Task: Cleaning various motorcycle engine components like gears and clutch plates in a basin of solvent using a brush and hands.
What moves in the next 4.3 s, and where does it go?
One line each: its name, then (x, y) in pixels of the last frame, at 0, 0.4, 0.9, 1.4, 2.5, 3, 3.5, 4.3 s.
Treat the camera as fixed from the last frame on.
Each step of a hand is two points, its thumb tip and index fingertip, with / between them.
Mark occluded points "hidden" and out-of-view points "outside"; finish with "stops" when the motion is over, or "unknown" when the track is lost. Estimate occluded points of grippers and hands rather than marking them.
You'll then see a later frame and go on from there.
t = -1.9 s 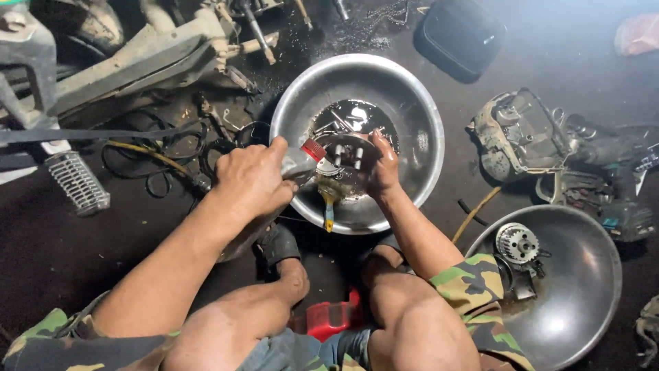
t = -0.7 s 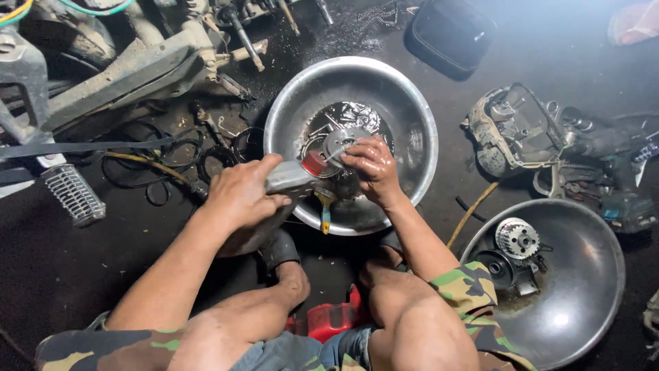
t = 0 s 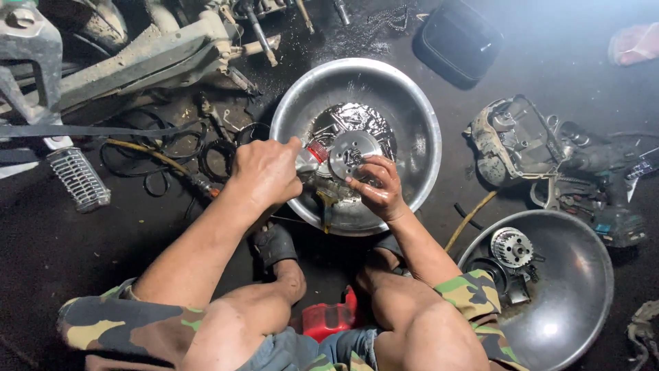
grey plastic bottle with red cap: (286, 175) (295, 175) (166, 253) (149, 278) stops
round clutch pressure plate with posts: (354, 157) (354, 150) (371, 154) (388, 159) (399, 70) (388, 77) (384, 72) (396, 90)
orange air blow gun with long nozzle: (213, 191) (213, 191) (213, 191) (213, 191) (265, 133) (273, 131) (272, 131) (258, 142)
left hand: (290, 180)/(292, 156) (295, 195)/(304, 158) (177, 274)/(143, 275) (232, 235)/(230, 208) (278, 148)/(274, 142) (291, 143)/(286, 136) (285, 145)/(283, 137) (277, 150)/(270, 140)
right hand: (346, 177)/(349, 182) (365, 179)/(358, 160) (381, 166)/(373, 158) (406, 158)/(405, 161) (417, 66)/(412, 68) (417, 62)/(403, 69) (416, 55)/(397, 61) (395, 90)/(396, 88)

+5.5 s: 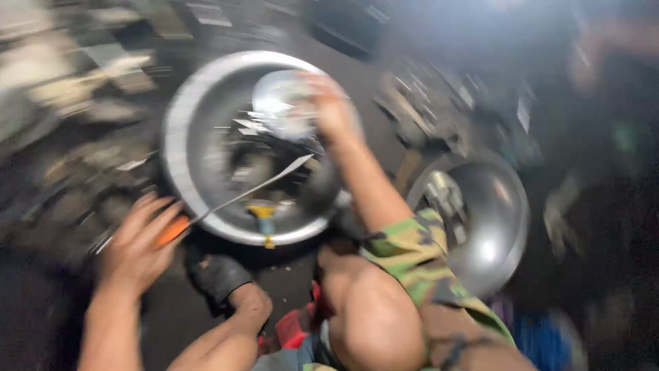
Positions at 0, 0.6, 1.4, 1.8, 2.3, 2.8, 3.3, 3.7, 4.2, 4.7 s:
round clutch pressure plate with posts: (285, 105) (452, 213) (446, 194) stops
orange air blow gun with long nozzle: (171, 232) (120, 304) (114, 268) stops
slotted clutch basket with ring gear: (236, 169) (236, 169) (236, 169) (245, 164) (295, 166) (345, 154) (317, 157) (301, 170) (297, 165) (308, 142)
yellow and blue paintbrush: (264, 218) (264, 218) (264, 218) (264, 218) (264, 218) (261, 155) (253, 137) (287, 179) (284, 171) (293, 158)
left hand: (177, 236)/(175, 212) (236, 314)/(233, 318) (228, 176)/(207, 174) (229, 152)/(222, 146) (280, 170)/(275, 183) (267, 172)/(262, 168) (263, 141)/(261, 132) (278, 177)/(288, 165) (274, 167)/(287, 164) (304, 169)/(304, 155)
right hand: (312, 90)/(304, 80) (454, 221)/(453, 217) (273, 173)/(276, 163) (268, 180)/(265, 181) (330, 148)/(292, 145) (372, 145)/(346, 130) (341, 141)/(311, 136) (317, 146)/(296, 145) (314, 147)/(297, 144) (328, 126)/(308, 119)

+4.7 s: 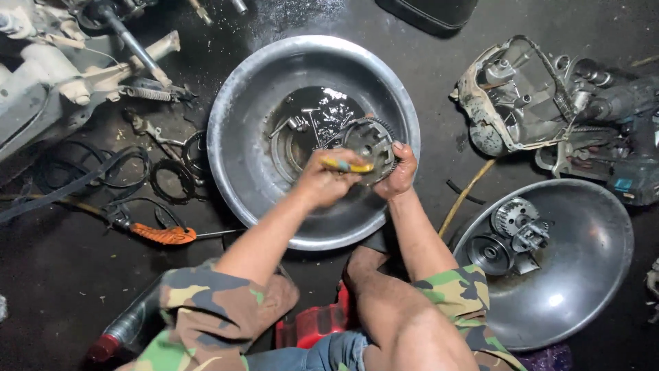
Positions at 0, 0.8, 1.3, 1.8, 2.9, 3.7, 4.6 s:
slotted clutch basket with ring gear: (368, 150) (385, 149) (361, 160) (347, 168) (355, 190) (354, 150) (352, 165)
yellow and blue paintbrush: (348, 165) (300, 128) (299, 117) (307, 129) (305, 166) (336, 178) (294, 124)
left hand: (357, 179)/(361, 163) (308, 138)/(305, 126) (324, 131)/(319, 116) (322, 138)/(319, 129) (325, 158)/(334, 152) (330, 157)/(345, 159) (319, 127)/(311, 116)
right hand: (396, 137)/(374, 123) (408, 146)/(390, 128) (357, 174)/(376, 127) (341, 201)/(352, 130) (365, 187)/(371, 162) (377, 145)/(372, 150) (376, 157)/(365, 154)

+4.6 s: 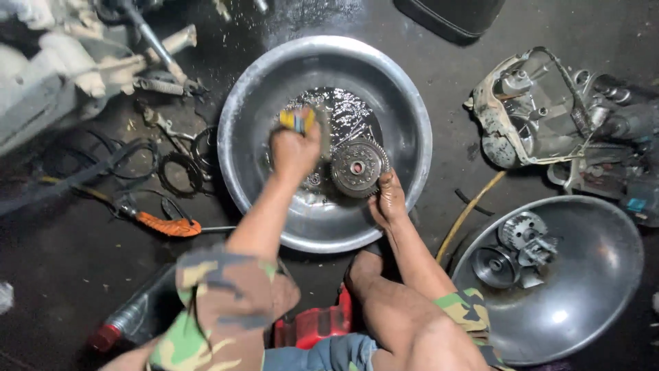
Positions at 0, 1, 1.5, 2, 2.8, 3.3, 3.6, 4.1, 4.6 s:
grey plastic bottle with red cap: (142, 309) (142, 309) (142, 309) (142, 309) (142, 309) (142, 309) (142, 309) (142, 309) (139, 328)
slotted clutch basket with ring gear: (358, 167) (357, 177) (374, 149) (368, 150) (359, 178) (364, 165) (380, 153) (386, 168) (323, 177)
yellow and blue paintbrush: (303, 123) (319, 126) (295, 146) (341, 199) (311, 160) (340, 160) (296, 139) (288, 136) (288, 136)
left hand: (328, 126)/(320, 115) (338, 144)/(338, 138) (314, 145)/(313, 141) (357, 196)/(364, 185) (320, 149)/(325, 127) (368, 160)/(363, 154) (316, 145)/(312, 149) (145, 272)/(135, 243) (194, 317)/(182, 315)
right hand: (384, 161)/(373, 157) (344, 197)/(361, 185) (389, 156)/(380, 148) (373, 147)/(363, 148) (409, 155)/(367, 148) (391, 164)/(376, 152) (412, 161)/(396, 139) (399, 180)/(399, 164) (336, 185)/(341, 181)

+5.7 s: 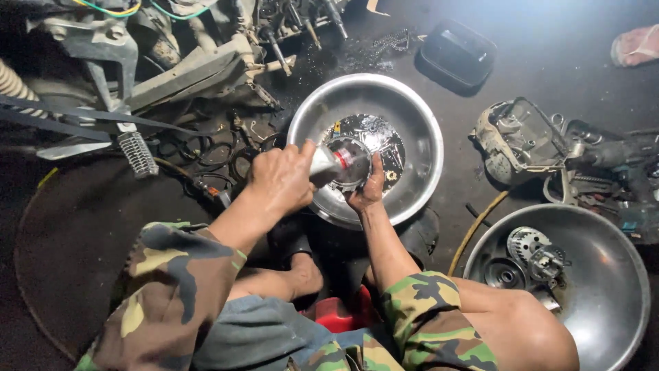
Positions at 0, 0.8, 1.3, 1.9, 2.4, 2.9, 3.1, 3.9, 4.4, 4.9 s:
grey plastic bottle with red cap: (288, 177) (277, 178) (294, 180) (283, 160) (225, 235) (186, 284) (190, 281) (190, 281) (190, 281) hidden
orange air blow gun with long nozzle: (212, 191) (212, 191) (212, 191) (212, 191) (212, 191) (212, 191) (212, 191) (212, 191) (216, 214) (290, 139)
slotted clutch basket with ring gear: (347, 162) (349, 157) (352, 160) (350, 157) (349, 150) (371, 171) (367, 167) (374, 125) (389, 99) (401, 58)
left hand: (308, 190)/(305, 147) (296, 186)/(303, 152) (306, 183)/(320, 151) (306, 153)/(318, 131) unknown
right hand: (374, 154)/(354, 144) (375, 154)/(361, 148) (357, 161)/(354, 146) (331, 179)/(356, 130) (341, 154)/(366, 130) (387, 154)/(379, 160) (391, 157)/(376, 160) (400, 113)/(383, 114) (423, 90)/(397, 87) (419, 44)/(417, 39)

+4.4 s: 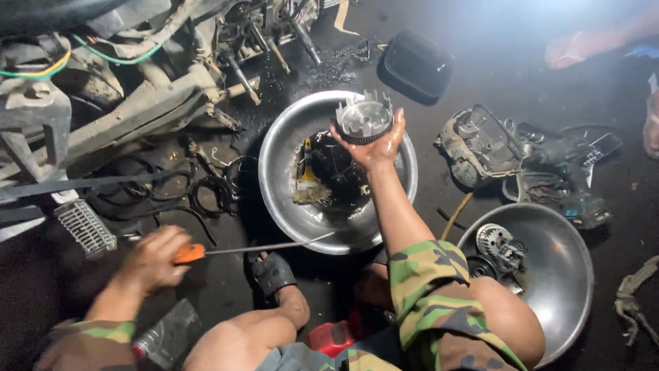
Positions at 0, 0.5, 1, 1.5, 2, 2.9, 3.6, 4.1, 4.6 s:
orange air blow gun with long nozzle: (185, 255) (265, 161) (280, 148) (278, 150) (273, 180) (270, 177) (269, 179) (260, 186) (263, 192)
slotted clutch basket with ring gear: (364, 117) (371, 74) (363, 89) (367, 91) (375, 92) (386, 99) (376, 103) (389, 92) (388, 103)
left hand: (191, 264)/(191, 240) (273, 163)/(265, 166) (284, 151)/(277, 157) (280, 156)/(280, 159) (278, 182)/(267, 184) (279, 177)/(263, 181) (275, 183)/(260, 183) (268, 192)/(261, 185) (268, 196)/(259, 193)
right hand: (399, 110)/(369, 103) (389, 61)/(386, 55) (387, 68)/(380, 69) (394, 69)/(370, 73) (402, 78)/(378, 75) (365, 122)/(402, 76) (356, 130)/(389, 77) (373, 104)/(412, 77) (425, 92)/(388, 98)

